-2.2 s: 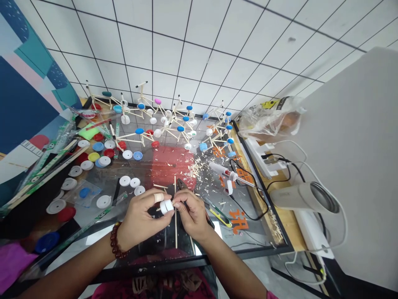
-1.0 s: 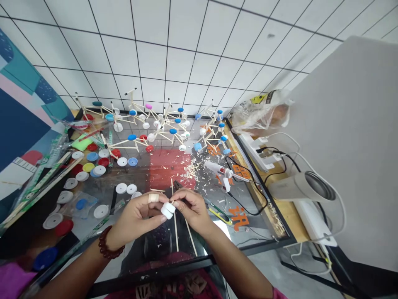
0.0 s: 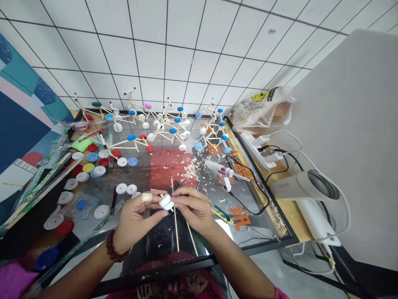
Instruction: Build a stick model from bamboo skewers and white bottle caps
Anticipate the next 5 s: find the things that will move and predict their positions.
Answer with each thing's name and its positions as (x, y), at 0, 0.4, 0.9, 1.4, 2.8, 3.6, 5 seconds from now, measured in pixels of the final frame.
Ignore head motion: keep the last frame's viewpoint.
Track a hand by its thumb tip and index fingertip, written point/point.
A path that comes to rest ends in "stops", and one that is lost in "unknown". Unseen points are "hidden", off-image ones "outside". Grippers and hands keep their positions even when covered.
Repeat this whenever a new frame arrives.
pair of white bottle caps on a short bamboo skewer: (166, 202) (167, 204) (164, 204) (166, 203) (163, 213) (162, 205) (163, 211)
left hand: (165, 212)/(163, 202) (166, 210)/(161, 195) (168, 213)/(166, 197) (168, 211)/(168, 196) (168, 225)/(168, 205) (166, 217)/(164, 196) (160, 210)/(165, 204)
right hand: (177, 203)/(170, 200) (170, 212)/(167, 196) (171, 211)/(166, 199) (176, 204)/(171, 205) (171, 217)/(170, 217) (170, 209)/(169, 211) (161, 224)/(164, 202)

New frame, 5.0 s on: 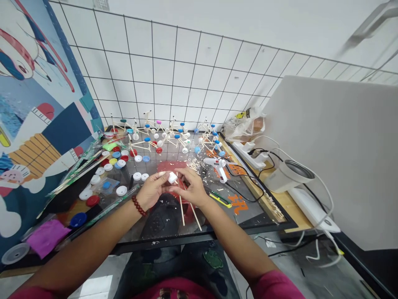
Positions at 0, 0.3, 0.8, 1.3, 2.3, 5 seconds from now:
left hand: (170, 174)/(173, 175) (170, 173)/(171, 175) (173, 179)/(172, 171) (175, 182)/(172, 171) (174, 187)/(177, 176) unknown
right hand: (170, 187)/(173, 172) (173, 183)/(172, 176) (174, 181)/(172, 172) (177, 177)/(175, 179) (176, 176)/(179, 188) (169, 209)/(166, 208)

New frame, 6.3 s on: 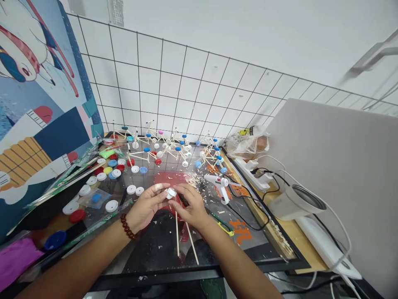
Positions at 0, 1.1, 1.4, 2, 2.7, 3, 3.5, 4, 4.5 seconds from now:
left hand: (169, 192)/(170, 186) (172, 199)/(173, 190) (171, 197)/(172, 192) (172, 196)/(175, 193) (172, 196)/(174, 192) (171, 197)/(173, 191) (169, 194)/(173, 191) (173, 202)/(173, 186) (173, 202)/(173, 189)

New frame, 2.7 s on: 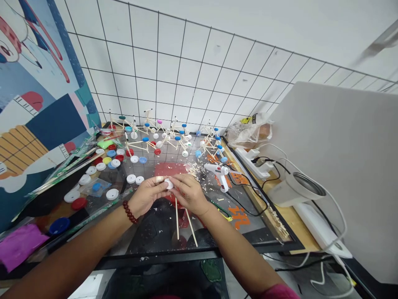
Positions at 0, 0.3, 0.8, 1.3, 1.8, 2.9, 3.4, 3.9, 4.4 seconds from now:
right hand: (173, 189)/(167, 179) (171, 190)/(167, 180) (174, 189)/(170, 177) (176, 187)/(173, 178) (176, 189)/(174, 179) (171, 200)/(169, 185) (171, 197)/(169, 181) (171, 195)/(171, 180) (171, 194)/(171, 180)

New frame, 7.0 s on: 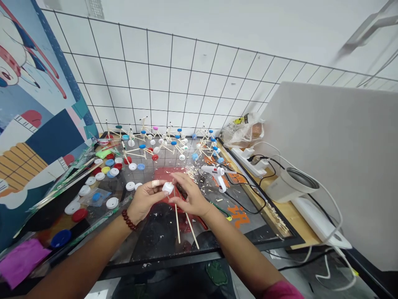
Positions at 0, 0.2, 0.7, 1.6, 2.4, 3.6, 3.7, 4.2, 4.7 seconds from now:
left hand: (170, 193)/(168, 183) (170, 193)/(166, 182) (169, 194)/(167, 184) (169, 195)/(165, 182) (167, 189)/(166, 183) (168, 191)/(165, 181) (168, 189)/(164, 181) (165, 188)/(160, 186) (165, 188)/(158, 188)
right hand: (169, 202)/(170, 178) (174, 192)/(167, 184) (170, 195)/(171, 186) (171, 196)/(168, 186) (168, 195)/(167, 184) (174, 189)/(169, 180) (173, 189)/(171, 182) (171, 192)/(168, 184) (170, 193)/(167, 184)

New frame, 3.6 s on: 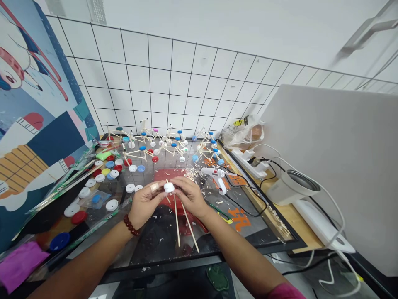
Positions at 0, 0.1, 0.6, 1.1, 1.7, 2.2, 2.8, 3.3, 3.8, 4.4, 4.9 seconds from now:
left hand: (168, 193)/(165, 183) (167, 192)/(164, 184) (165, 190)/(160, 189) (165, 190)/(158, 190) (166, 190)/(165, 185) (164, 191)/(164, 185) (163, 186)/(164, 186) (165, 187)/(166, 185) (166, 189)/(167, 187) (163, 190)/(164, 188) (166, 193)/(164, 189)
right hand: (174, 191)/(169, 183) (173, 191)/(171, 184) (171, 194)/(168, 187) (170, 195)/(167, 186) (169, 196)/(166, 184) (167, 199)/(167, 184) (171, 195)/(168, 182) (170, 195)/(167, 183) (171, 193)/(167, 183) (169, 196)/(165, 185) (168, 199)/(165, 183)

